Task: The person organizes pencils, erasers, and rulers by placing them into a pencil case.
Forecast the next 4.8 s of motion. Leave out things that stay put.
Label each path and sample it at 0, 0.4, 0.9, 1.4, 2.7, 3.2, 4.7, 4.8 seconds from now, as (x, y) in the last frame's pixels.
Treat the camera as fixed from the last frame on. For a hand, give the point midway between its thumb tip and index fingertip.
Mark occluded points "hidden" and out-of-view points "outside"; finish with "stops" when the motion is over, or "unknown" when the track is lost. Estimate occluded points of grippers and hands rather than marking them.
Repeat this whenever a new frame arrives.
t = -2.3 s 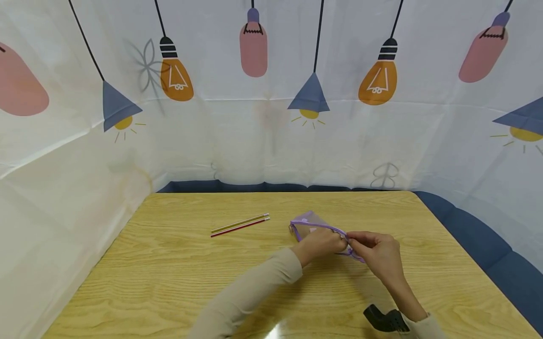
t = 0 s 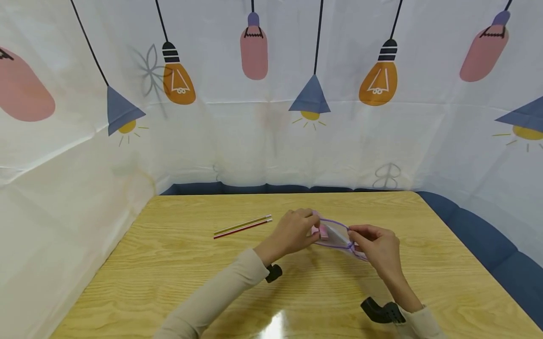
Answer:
left hand: (320, 233) (312, 228) (292, 224) (268, 215) (242, 227) stops

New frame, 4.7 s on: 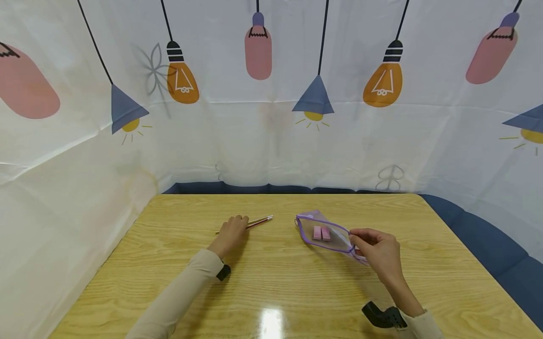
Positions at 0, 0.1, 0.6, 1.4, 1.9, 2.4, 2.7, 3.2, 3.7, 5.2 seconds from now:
red striped pencil: (249, 226) (248, 226) (245, 225) (250, 223) (251, 219) (259, 217) (263, 218) (269, 221) (276, 226) (310, 244)
left hand: (242, 231) (242, 231) (241, 230) (245, 225) (247, 222) (256, 220) (261, 222) (267, 224) (273, 227) (305, 239)

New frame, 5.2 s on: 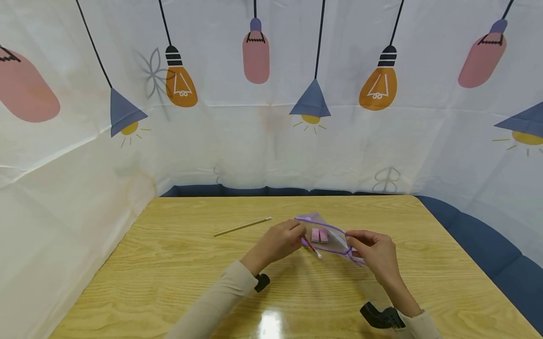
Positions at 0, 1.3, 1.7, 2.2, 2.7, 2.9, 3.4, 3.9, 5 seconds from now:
red striped pencil: (308, 242) (319, 238) (325, 240) (329, 244) (335, 247) (335, 247) (334, 245) hidden hidden
left hand: (303, 239) (316, 239) (323, 238) (326, 237) (331, 238) (332, 238) (333, 240) (330, 241) (317, 236)

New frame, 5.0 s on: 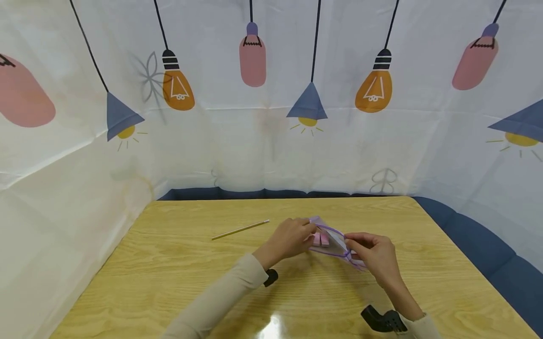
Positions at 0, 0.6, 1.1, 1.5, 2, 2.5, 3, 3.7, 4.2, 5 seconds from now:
left hand: (315, 238) (301, 234) (290, 228) (269, 218) (248, 217) (243, 215) (241, 221) (239, 232) stops

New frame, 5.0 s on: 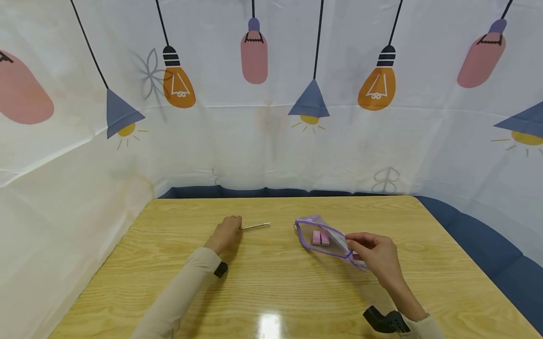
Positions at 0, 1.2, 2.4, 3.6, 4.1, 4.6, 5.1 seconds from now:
yellow striped pencil: (243, 229) (241, 226) (250, 224) (284, 225) (297, 231) (305, 235) (307, 240)
left hand: (237, 232) (237, 231) (247, 227) (276, 228) (288, 232) (301, 238) (306, 241)

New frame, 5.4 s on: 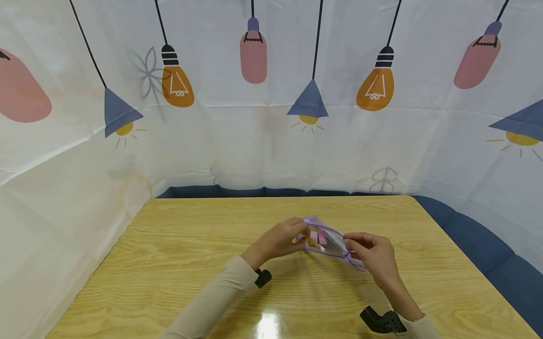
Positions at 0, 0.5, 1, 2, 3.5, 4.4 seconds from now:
yellow striped pencil: (309, 240) (313, 243) (318, 244) (331, 246) hidden hidden
left hand: (308, 243) (312, 244) (317, 244) (328, 240) (313, 245) (265, 245)

